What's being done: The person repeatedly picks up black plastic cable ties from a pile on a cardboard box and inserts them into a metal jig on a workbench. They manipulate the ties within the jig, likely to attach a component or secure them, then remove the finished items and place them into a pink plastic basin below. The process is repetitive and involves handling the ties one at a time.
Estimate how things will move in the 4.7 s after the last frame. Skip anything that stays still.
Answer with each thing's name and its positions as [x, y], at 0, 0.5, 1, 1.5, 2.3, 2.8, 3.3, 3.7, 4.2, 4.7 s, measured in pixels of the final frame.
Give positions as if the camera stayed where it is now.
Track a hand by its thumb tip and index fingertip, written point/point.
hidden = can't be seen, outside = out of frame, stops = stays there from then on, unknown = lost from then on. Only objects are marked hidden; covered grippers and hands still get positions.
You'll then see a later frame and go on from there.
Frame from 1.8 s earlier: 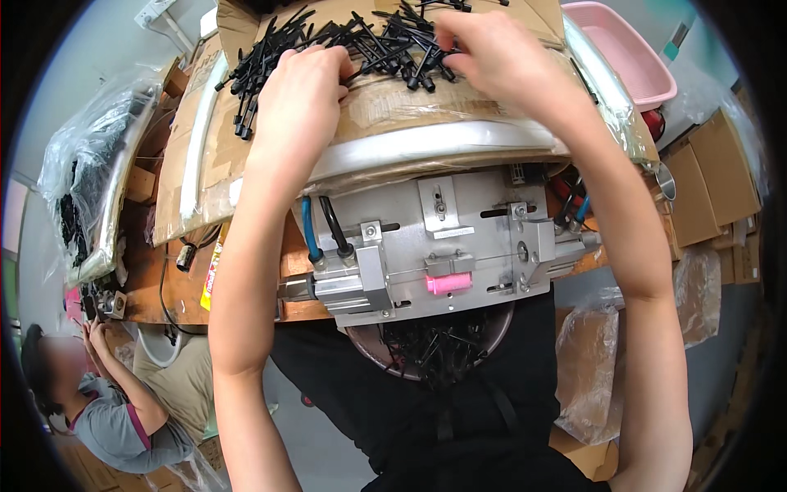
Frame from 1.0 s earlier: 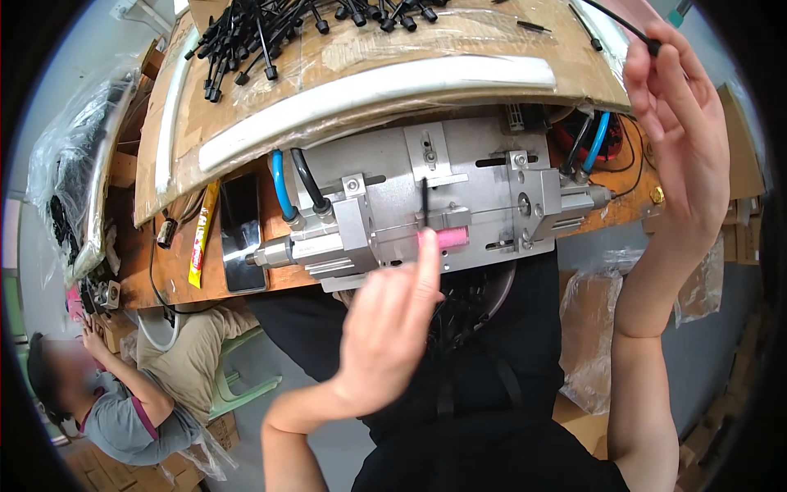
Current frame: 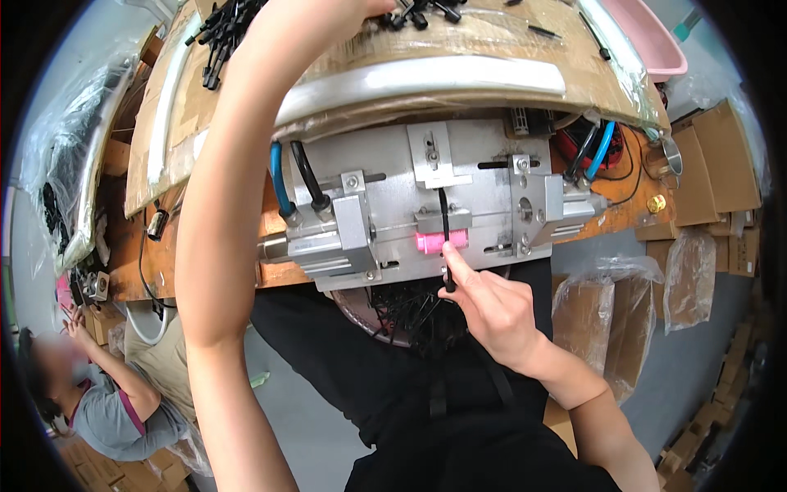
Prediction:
black plastic tie: hidden [293, 46] [443, 217] [451, 239] hidden hidden hidden hidden hidden hidden
black plastic tie: hidden hidden hidden hidden [445, 216] [453, 240] hidden hidden hidden hidden
black plastic tie: hidden hidden hidden hidden hidden hidden [379, 99] [358, 34] [442, 217] hidden
black plastic tie: hidden hidden hidden hidden hidden hidden hidden hidden [662, 39] [444, 240]
left hand: [387, 4]/[364, 6] [271, 58]/[288, 36] [433, 296]/[444, 239] [327, 121]/[337, 82] [437, 296]/[447, 240] [386, 82]/[397, 36] [353, 154]/[365, 126] [335, 109]/[360, 56] [432, 294]/[448, 235] [431, 49]/[437, 40]
right hand: [449, 289]/[447, 242] outside unknown

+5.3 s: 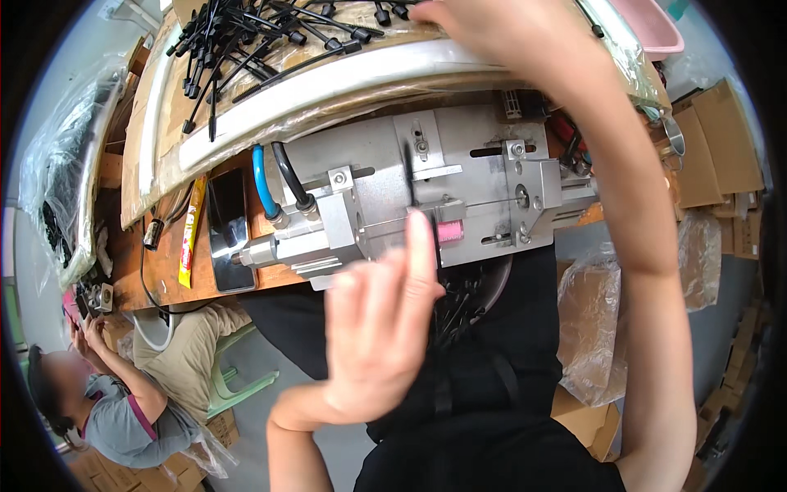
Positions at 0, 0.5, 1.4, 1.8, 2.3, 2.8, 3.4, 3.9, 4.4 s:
black plastic tie: [409, 182] [430, 210] hidden hidden hidden hidden hidden hidden hidden
black plastic tie: hidden [591, 23] [443, 245] hidden hidden hidden hidden hidden hidden
black plastic tie: hidden hidden hidden hidden [380, 146] [436, 206] hidden hidden hidden
black plastic tie: hidden hidden hidden [205, 107] [205, 107] [205, 107] [214, 85] [215, 101] [436, 216]
left hand: [414, 277]/[415, 209] [438, 284]/[440, 223] [358, 16]/[331, 26] outside [400, 267]/[379, 166] [439, 284]/[438, 222] [189, 105]/[191, 80] [178, 166]/[181, 140] [431, 294]/[440, 240]
right hand: outside [574, 93]/[566, 60] [458, 283]/[464, 210] [468, 9]/[463, 5] outside unknown

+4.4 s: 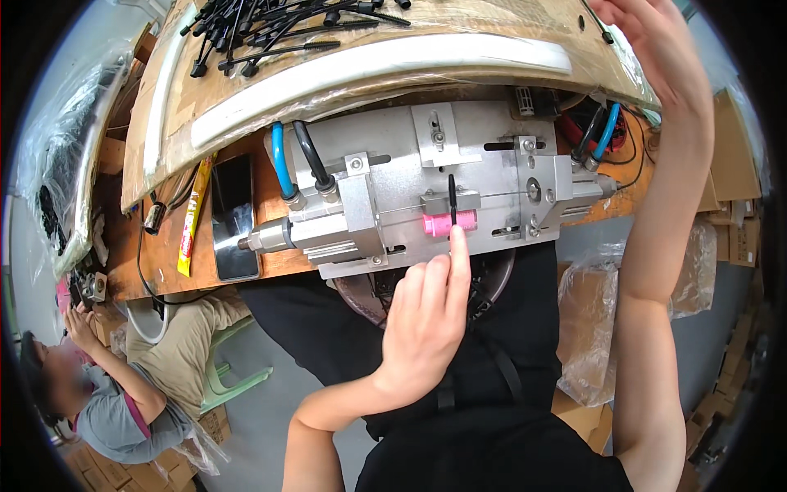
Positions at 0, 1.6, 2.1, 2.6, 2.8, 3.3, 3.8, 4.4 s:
black plastic tie: hidden [328, 41] [347, 79] [453, 194] [446, 196] hidden hidden hidden
black plastic tie: hidden hidden hidden hidden [639, 79] [454, 218] hidden hidden
black plastic tie: hidden hidden hidden [373, 18] [373, 18] [393, 13] [457, 204] [467, 223]
left hand: [442, 284]/[456, 229] [275, 75]/[298, 48] [351, 214]/[357, 108] [447, 271]/[456, 214] [438, 276]/[453, 213] [362, 41]/[370, 31] [448, 284]/[461, 225] [277, 87]/[299, 64]

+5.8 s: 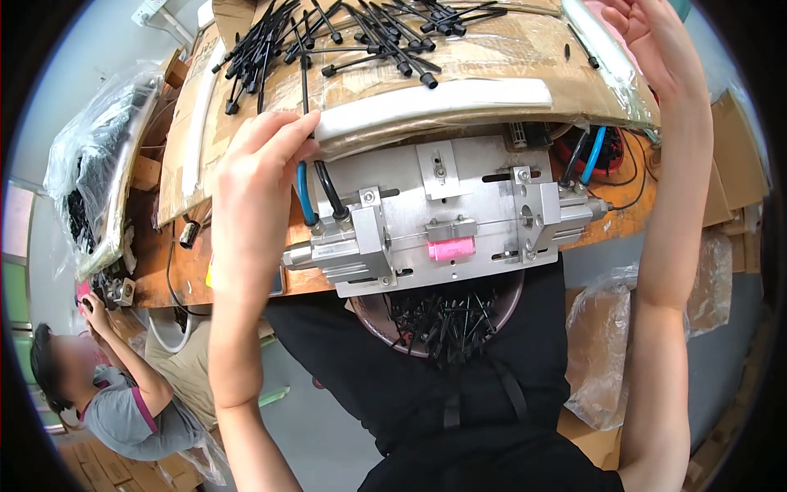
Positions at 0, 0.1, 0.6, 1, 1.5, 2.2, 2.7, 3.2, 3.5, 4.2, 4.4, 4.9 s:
black plastic tie: [304, 84] [315, 112] [450, 223] [448, 268] [448, 268] hidden hidden hidden hidden hidden hidden hidden
black plastic tie: hidden hidden [646, 38] [508, 243] [450, 244] hidden hidden hidden hidden hidden hidden hidden
black plastic tie: hidden hidden hidden hidden hidden [455, 226] [452, 251] hidden hidden hidden hidden hidden
black plastic tie: [357, 61] [357, 61] [357, 61] [357, 61] [357, 61] [357, 61] [352, 65] [289, 145] [380, 189] hidden hidden hidden
black plastic tie: hidden hidden hidden hidden hidden hidden hidden hidden hidden [367, 48] [356, 28] [361, 136]
left hand: [294, 151]/[314, 114] [307, 182]/[322, 138] [445, 299]/[454, 246] [425, 233]/[430, 158] [340, 64]/[332, 50] [449, 301]/[459, 245] [316, 89]/[328, 84] [303, 209]/[279, 119] [396, 293]/[390, 211] [433, 263]/[443, 190] [382, 71]/[380, 55] [367, 240]/[380, 184]
right hand: outside outside [657, 50]/[631, 27] [507, 283]/[512, 235] [456, 302]/[446, 250] [504, 42]/[492, 30] [452, 298]/[458, 250] [444, 298]/[448, 249] [456, 306]/[460, 248] [537, 198]/[536, 149] [448, 23]/[425, 2] outside

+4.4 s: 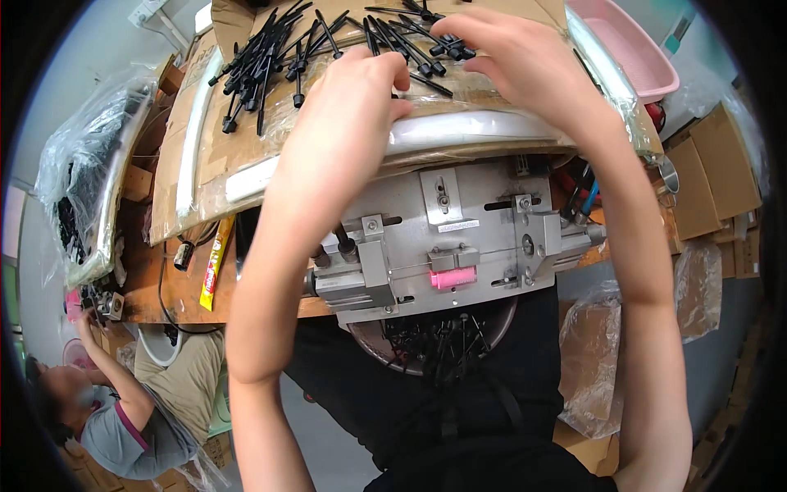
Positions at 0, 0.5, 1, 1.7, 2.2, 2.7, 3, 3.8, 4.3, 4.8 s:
black plastic tie: [375, 49] [380, 167] [461, 248] hidden hidden hidden hidden hidden hidden hidden
black plastic tie: hidden hidden [658, 109] [461, 269] hidden hidden hidden hidden hidden hidden
black plastic tie: hidden hidden hidden [339, 107] [448, 249] [459, 282] hidden hidden hidden hidden
black plastic tie: hidden hidden hidden hidden hidden [481, 268] [456, 270] hidden hidden hidden
black plastic tie: hidden [402, 94] [402, 94] [402, 94] [402, 94] [394, 93] [391, 98] [451, 251] hidden hidden
black plastic tie: hidden hidden hidden hidden hidden hidden hidden [569, 86] [463, 276] hidden
left hand: [398, 96]/[396, 78] [379, 269]/[397, 216] [450, 320]/[462, 264] [333, 173]/[349, 110] [452, 321]/[450, 271] [347, 92]/[361, 83] [334, 125]/[350, 118] [451, 322]/[457, 265] [394, 85]/[387, 69] [422, 137]/[428, 127]
right hand: [464, 49]/[444, 26] outside [662, 168]/[664, 124] [468, 320]/[460, 277] [445, 9]/[445, 6] [479, 324]/[478, 295] [459, 320]/[456, 279] [557, 97]/[546, 58] [462, 323]/[467, 281] [459, 156]/[459, 124]

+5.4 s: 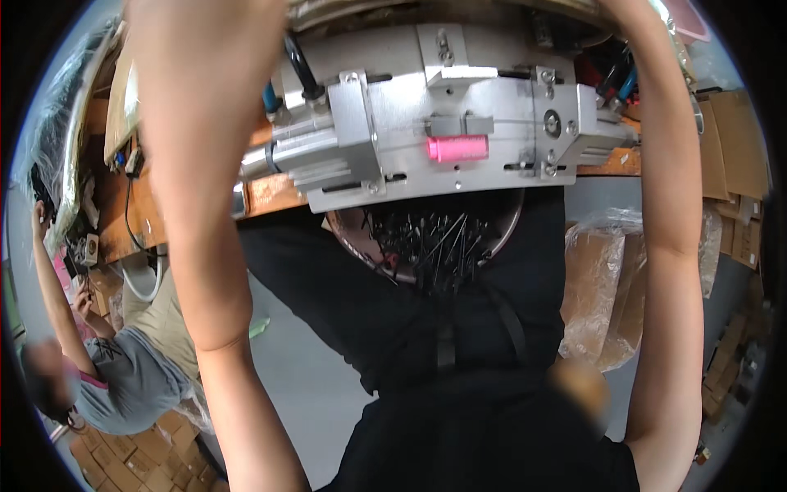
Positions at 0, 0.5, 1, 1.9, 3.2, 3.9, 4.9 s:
black plastic tie: [368, 172] [368, 239] [375, 252] [483, 230] [450, 128] [452, 119] hidden
left hand: outside [359, 250]/[356, 245] [371, 260]/[370, 247] [445, 279]/[426, 302] [440, 227]/[457, 156] [451, 221]/[467, 137] [325, 56]/outside

